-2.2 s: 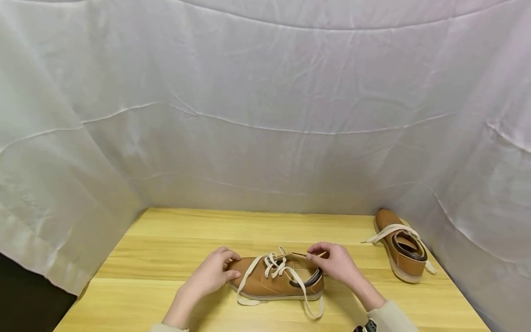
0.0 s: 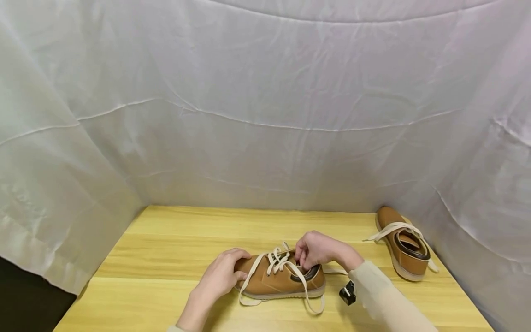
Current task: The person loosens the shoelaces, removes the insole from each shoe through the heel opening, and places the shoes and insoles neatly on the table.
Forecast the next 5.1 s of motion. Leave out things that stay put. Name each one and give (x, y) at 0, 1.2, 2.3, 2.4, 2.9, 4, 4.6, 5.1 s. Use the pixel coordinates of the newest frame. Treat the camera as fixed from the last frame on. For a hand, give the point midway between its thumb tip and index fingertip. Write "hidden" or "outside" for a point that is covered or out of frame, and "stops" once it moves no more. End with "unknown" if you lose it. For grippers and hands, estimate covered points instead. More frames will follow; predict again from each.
tan insole: hidden (299, 267) (305, 269) (307, 269) (309, 267) (302, 269) (304, 268) (310, 268)
right hand: (304, 265) (296, 258) (308, 256) (312, 255) (316, 254) (311, 276) (319, 273) (328, 272)

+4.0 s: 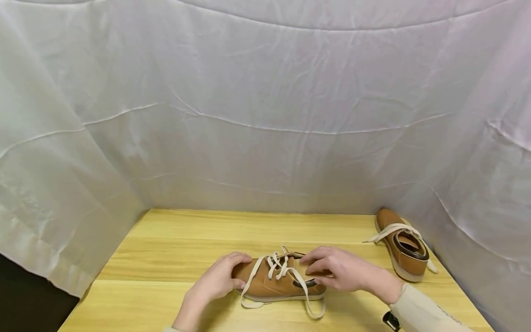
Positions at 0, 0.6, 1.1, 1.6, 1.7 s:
tan insole: (303, 269) (305, 269) (310, 268) (318, 266) hidden
left hand: (250, 273) (250, 274) (255, 267) (276, 260) unknown
right hand: (312, 277) (320, 273) (328, 272) (339, 271) unknown

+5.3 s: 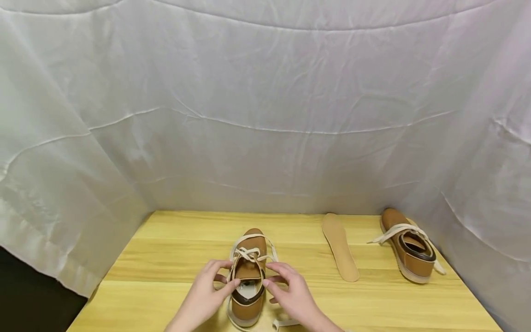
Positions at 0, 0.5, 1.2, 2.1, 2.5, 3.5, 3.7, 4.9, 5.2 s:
brown leather shoe: (249, 276) (243, 268) (226, 245) stops
brown leather shoe: (408, 245) (408, 245) (408, 245) (408, 245) (408, 245) (406, 246) (406, 245) (418, 283) (426, 297)
cream shoelace: (401, 229) (401, 229) (401, 229) (401, 229) (401, 229) (401, 229) (401, 229) (408, 270) (419, 289)
left hand: (239, 272) (234, 264) (215, 240) stops
right hand: (266, 272) (256, 263) (239, 239) (290, 233) (350, 228) (407, 235) (409, 236) (430, 279) (444, 293)

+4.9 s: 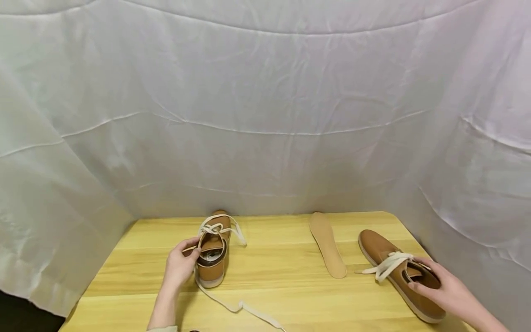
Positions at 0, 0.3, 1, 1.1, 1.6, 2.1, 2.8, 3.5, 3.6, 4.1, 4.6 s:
brown leather shoe: (402, 275) (409, 287) (408, 306) (402, 308) (367, 308) (326, 309) (275, 308) (270, 303) stops
cream shoelace: (392, 263) (403, 279) (410, 305) (406, 308) (371, 306) (329, 306) (276, 304) (267, 297) stops
left hand: (201, 244) (201, 244) (201, 243) (201, 244) (202, 245) (213, 242) (258, 278) (258, 302) stops
right hand: (413, 270) (425, 282) (431, 308) (426, 310) (387, 309) (345, 306) (295, 298) (274, 271) (272, 271) (272, 277) (280, 278)

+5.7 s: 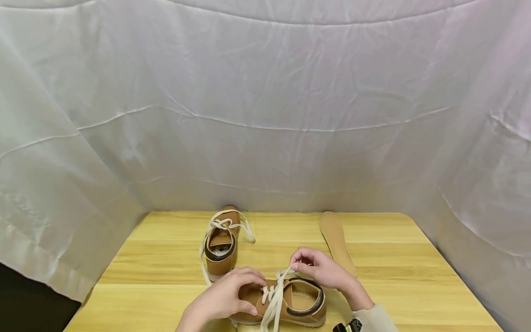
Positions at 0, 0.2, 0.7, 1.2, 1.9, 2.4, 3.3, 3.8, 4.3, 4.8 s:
cream shoelace: (278, 290) (277, 290) (276, 293) (275, 293) (278, 287) (279, 284) (282, 281) (284, 278) stops
right hand: (292, 267) (290, 265) (277, 273) (278, 275) (283, 261) (288, 257) (296, 246) (301, 240) (305, 237) (309, 235)

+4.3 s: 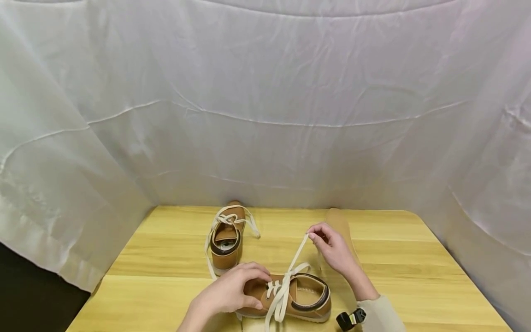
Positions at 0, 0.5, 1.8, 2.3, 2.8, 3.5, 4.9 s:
cream shoelace: (290, 272) (290, 271) (296, 265) (298, 264) (301, 260) (307, 258) (322, 252)
right hand: (310, 234) (314, 232) (324, 228) (328, 226) (336, 222) (350, 217) (376, 213)

